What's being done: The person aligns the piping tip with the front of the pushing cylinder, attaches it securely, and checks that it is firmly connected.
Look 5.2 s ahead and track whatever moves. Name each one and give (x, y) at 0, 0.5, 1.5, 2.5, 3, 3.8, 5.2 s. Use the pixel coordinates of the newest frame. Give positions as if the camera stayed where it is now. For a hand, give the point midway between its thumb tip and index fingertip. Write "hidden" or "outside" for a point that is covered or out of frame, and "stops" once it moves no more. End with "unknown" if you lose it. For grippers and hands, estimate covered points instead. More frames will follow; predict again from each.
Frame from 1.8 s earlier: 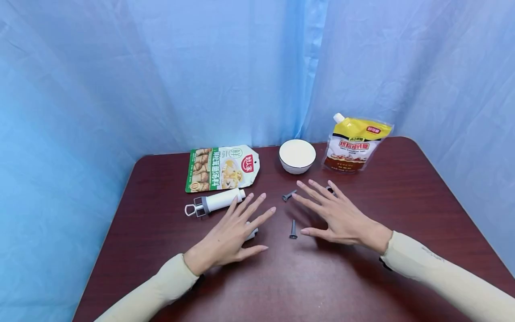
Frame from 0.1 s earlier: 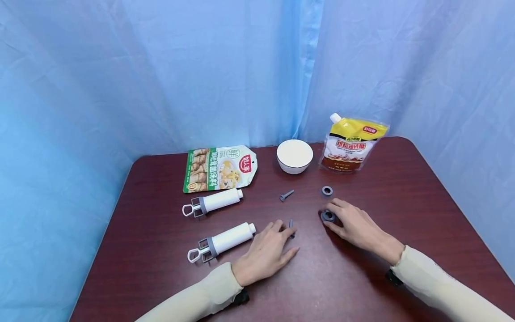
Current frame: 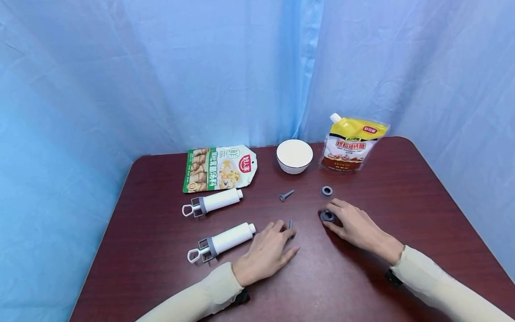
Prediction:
gray piping tip: (291, 228) (291, 238) (293, 236) (288, 220) (289, 221) (298, 222) (300, 219)
gray coupler ring: (327, 216) (324, 217) (315, 221) (300, 218) (296, 218) (291, 223) (289, 219)
left hand: (300, 239) (290, 239) (293, 236) (289, 221) (290, 221) (291, 225) (240, 229)
right hand: (327, 217) (324, 219) (316, 221) (304, 217) (300, 217) (295, 221) (294, 219)

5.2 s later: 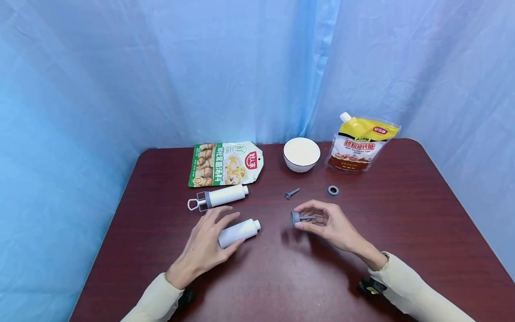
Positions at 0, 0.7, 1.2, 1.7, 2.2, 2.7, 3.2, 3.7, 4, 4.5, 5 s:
white piping cylinder with plunger: (233, 234) (233, 235) (235, 234) (241, 228) (255, 227) (263, 226) (266, 226) stops
left hand: (245, 226) (232, 237) (234, 236) (239, 231) (250, 230) (257, 231) (260, 231) stops

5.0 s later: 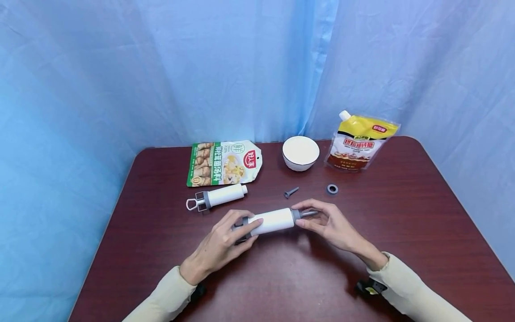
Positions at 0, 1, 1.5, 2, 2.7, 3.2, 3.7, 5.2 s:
gray piping tip: (308, 213) (311, 214) (308, 215) (310, 216) (308, 214) (306, 215) (305, 216) (298, 221)
gray coupler ring: (296, 216) (296, 218) (296, 218) (296, 218) (295, 217) (294, 217) (292, 218) (287, 224)
right hand: (299, 215) (298, 213) (298, 216) (298, 217) (298, 216) (296, 217) (294, 217) (289, 223)

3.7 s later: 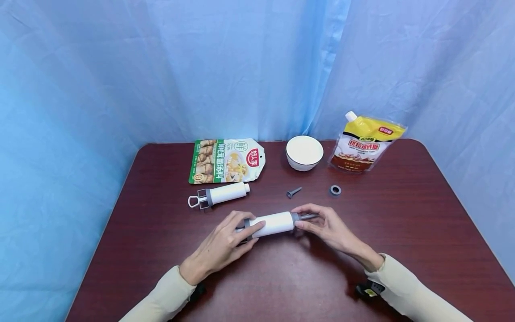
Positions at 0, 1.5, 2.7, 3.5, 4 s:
gray piping tip: (308, 216) (301, 221) stops
left hand: (264, 231) (263, 233) (267, 224) (281, 197) (290, 190)
right hand: (297, 218) (292, 223) (292, 223) (304, 215) (328, 198)

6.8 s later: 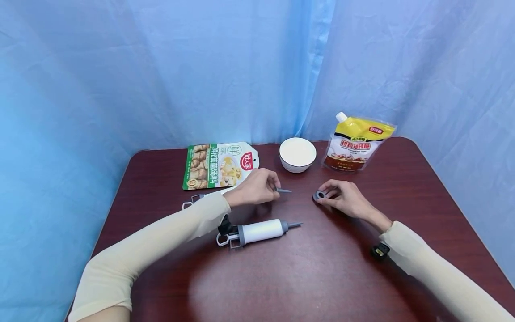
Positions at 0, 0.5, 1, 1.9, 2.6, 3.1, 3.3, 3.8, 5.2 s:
gray piping tip: (284, 191) (281, 188) (281, 197) (284, 206) (296, 208) (296, 209) (296, 209) (294, 208) (300, 205)
gray coupler ring: (319, 196) (310, 198) (302, 200) (291, 208) stops
left hand: (282, 192) (278, 190) (277, 200) (286, 207) (287, 209) (286, 209) (286, 212) (284, 211) (232, 193)
right hand: (322, 195) (316, 198) (307, 200) (296, 208) (291, 207) stops

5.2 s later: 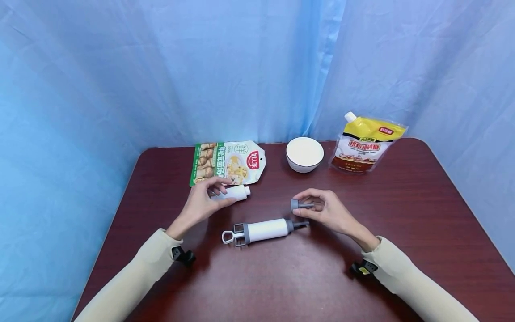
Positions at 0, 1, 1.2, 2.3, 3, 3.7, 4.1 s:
white piping cylinder with plunger: (226, 195) (224, 197) (225, 197) (237, 200) (249, 210) (257, 214) (258, 215)
gray piping tip: (306, 206) (306, 206) (305, 207) (305, 207) (303, 209) (299, 214) (301, 212)
gray coupler ring: (295, 205) (295, 205) (294, 206) (293, 206) (291, 208) (287, 213) (289, 212)
left hand: (238, 191) (226, 198) (226, 199) (238, 202) (250, 212) (257, 218) (259, 217)
right hand: (298, 205) (299, 206) (298, 206) (298, 206) (295, 208) (291, 212) (292, 213)

